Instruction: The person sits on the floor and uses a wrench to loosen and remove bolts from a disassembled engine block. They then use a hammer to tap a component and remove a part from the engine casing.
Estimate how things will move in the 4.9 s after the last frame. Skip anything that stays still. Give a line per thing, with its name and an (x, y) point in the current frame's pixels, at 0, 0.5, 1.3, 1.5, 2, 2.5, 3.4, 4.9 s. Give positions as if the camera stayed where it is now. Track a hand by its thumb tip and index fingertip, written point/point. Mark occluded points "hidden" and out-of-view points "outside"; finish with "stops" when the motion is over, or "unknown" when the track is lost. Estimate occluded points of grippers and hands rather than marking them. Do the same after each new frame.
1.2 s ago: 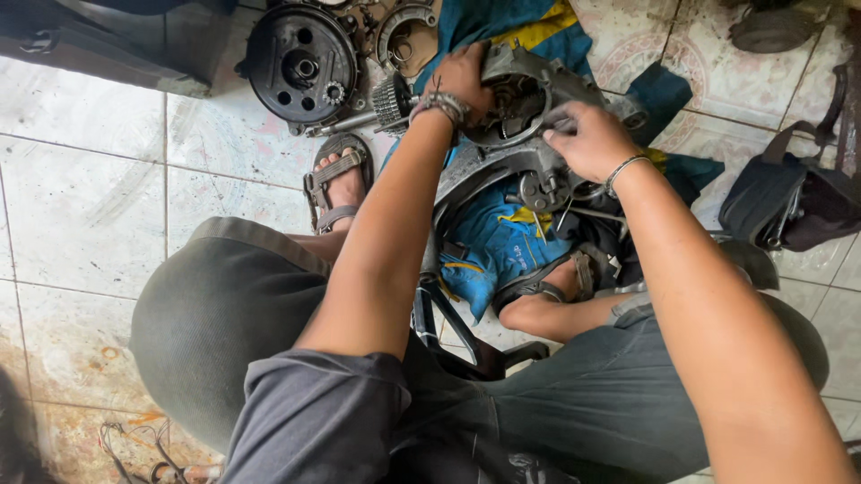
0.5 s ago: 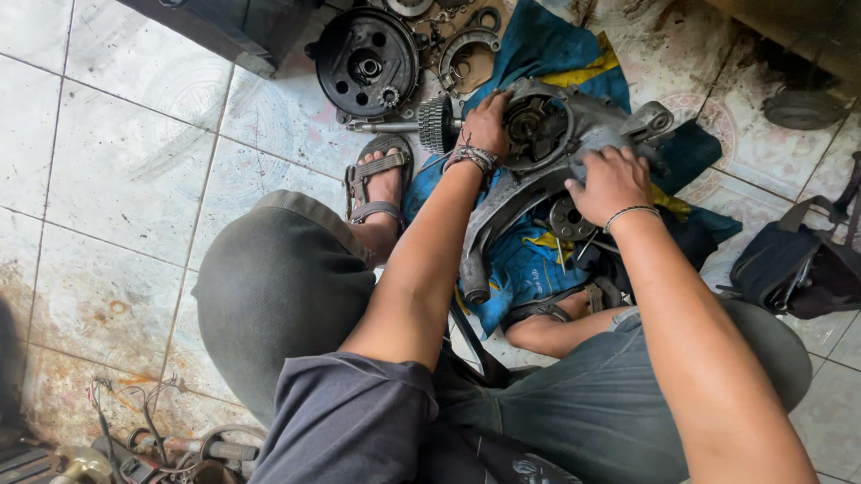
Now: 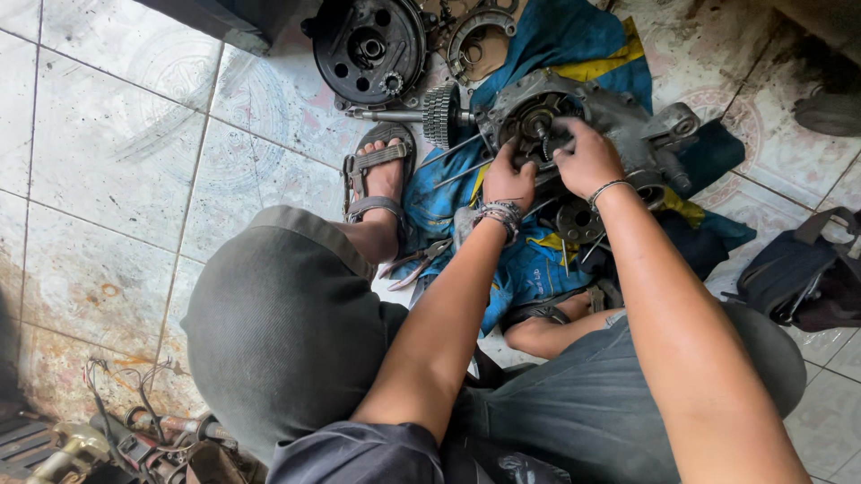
left hand: (530, 162)/(519, 140) (545, 168)/(527, 140) (545, 166)/(527, 129) (539, 165)/(525, 132) (527, 163)/(520, 138) (514, 124)/(481, 96) (494, 121)/(485, 116) (544, 173)/(531, 134)
right hand: (556, 150)/(557, 124) (548, 154)/(544, 131) (535, 131)/(543, 154) (535, 133)/(543, 153) (536, 126)/(540, 156) (531, 131)/(546, 157) (535, 139)/(547, 151) (553, 138)/(548, 130)

